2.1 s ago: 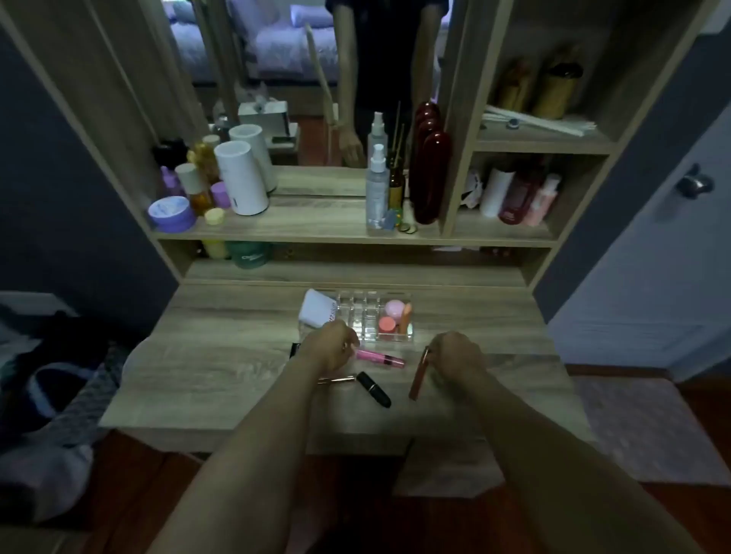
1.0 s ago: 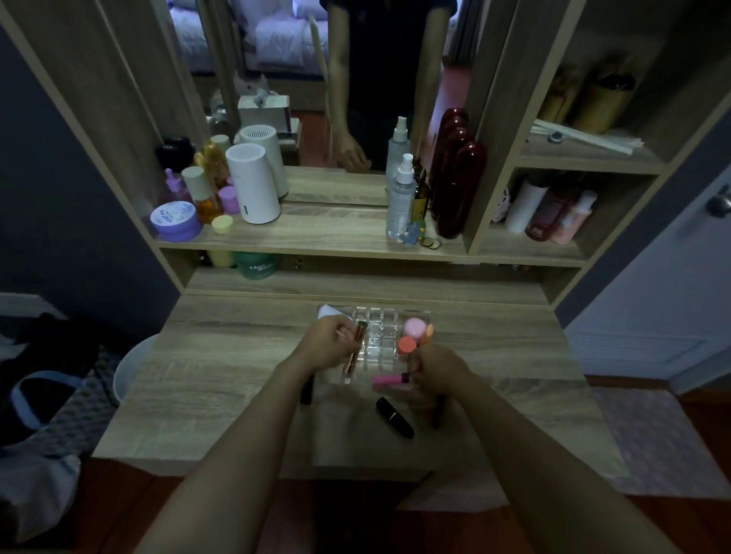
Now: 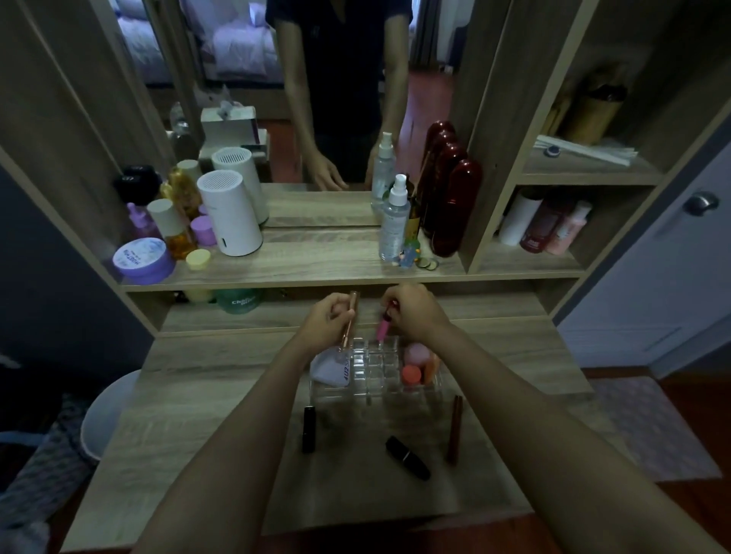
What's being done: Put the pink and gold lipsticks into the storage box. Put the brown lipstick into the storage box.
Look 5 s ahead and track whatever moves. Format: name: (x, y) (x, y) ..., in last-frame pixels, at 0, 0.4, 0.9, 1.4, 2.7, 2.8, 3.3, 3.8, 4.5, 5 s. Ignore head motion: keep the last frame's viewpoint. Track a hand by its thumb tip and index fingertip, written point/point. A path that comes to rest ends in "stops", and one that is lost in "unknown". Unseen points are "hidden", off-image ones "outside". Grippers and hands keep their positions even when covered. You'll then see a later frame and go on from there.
pink lipstick: (385, 324) (376, 334) (376, 340) stops
gold lipstick: (348, 321) (354, 333) (358, 333) stops
slim brown lipstick: (455, 430) (455, 430) (455, 430) (455, 430) (468, 429) (471, 424) (472, 336) (397, 319) (388, 339) (388, 335)
rounded black lipstick: (408, 458) (408, 458) (408, 458) (408, 458) (408, 458) (408, 458) (406, 451) (360, 398) (325, 371) (325, 356)
left hand: (350, 312)/(353, 303) (347, 337)/(345, 330) (360, 342)/(352, 328) (369, 334)/(361, 315) (402, 430)/(411, 412) (401, 434)/(412, 416) (397, 448)/(403, 433) (350, 412)/(356, 390) (324, 385)/(326, 370) (325, 366)/(328, 343)
right hand: (393, 307)/(383, 303) (383, 317)/(377, 314) (381, 330)/(374, 328) (378, 334)/(374, 330) (461, 428)/(469, 443) (466, 422)/(472, 436) (472, 333)/(476, 323) (399, 316)/(402, 298) (389, 335)/(391, 326) (360, 353)/(366, 354)

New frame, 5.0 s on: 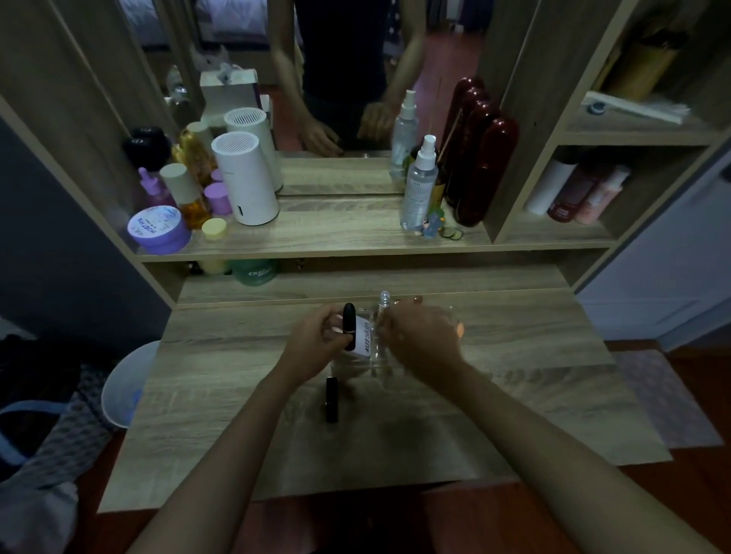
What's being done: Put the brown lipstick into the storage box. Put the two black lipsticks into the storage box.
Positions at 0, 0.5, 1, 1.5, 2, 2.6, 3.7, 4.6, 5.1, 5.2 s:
rounded black lipstick: (348, 327) (358, 323) (363, 323) (377, 321) (381, 324) stops
square black lipstick: (331, 400) (331, 400) (360, 380) (404, 324) (402, 324) (397, 329) stops
left hand: (348, 337)/(351, 315) (360, 332)/(360, 315) (365, 333)/(365, 315) (382, 332)/(379, 318) (382, 329)/(381, 320) (380, 336)/(381, 327) (377, 313)/(368, 303) (379, 300)/(380, 291) stops
right hand: (385, 324)/(391, 325) (336, 379)/(341, 369) (353, 384)/(358, 374) (404, 329)/(410, 322) (407, 331)/(409, 323) (406, 330)/(406, 324) (433, 303)/(435, 301) (415, 297)/(416, 282) (396, 296)/(399, 290) (397, 295)/(400, 289)

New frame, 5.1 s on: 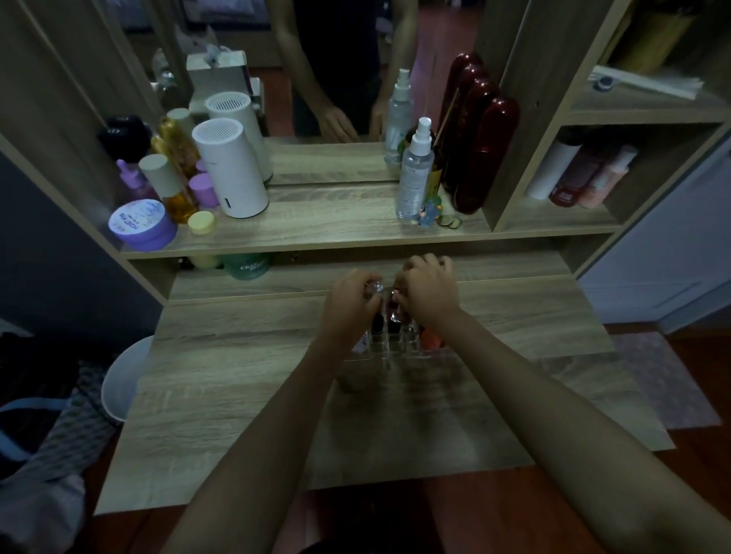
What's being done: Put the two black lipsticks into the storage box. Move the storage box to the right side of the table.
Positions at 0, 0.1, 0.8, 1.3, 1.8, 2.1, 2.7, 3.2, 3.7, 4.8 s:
clear acrylic storage box: (395, 335) (395, 335) (395, 335) (395, 335) (395, 335) (395, 335) (394, 334) (411, 333) (471, 321) (551, 306)
left hand: (378, 292)/(378, 278) (378, 292)/(378, 279) (355, 295)/(356, 295) (373, 327)/(374, 312) (324, 315)/(323, 301) (297, 337)/(299, 334) (322, 352)/(323, 345) (338, 349)/(340, 342) (396, 338)/(397, 334) (480, 323)/(486, 323)
right hand: (393, 288)/(396, 281) (394, 287)/(397, 281) (399, 311)/(400, 307) (412, 317)/(405, 315) (435, 300)/(440, 306) (476, 308)/(479, 315) (461, 336)/(461, 342) (482, 334)/(478, 348) (535, 324)/(531, 333) (602, 313)/(597, 318)

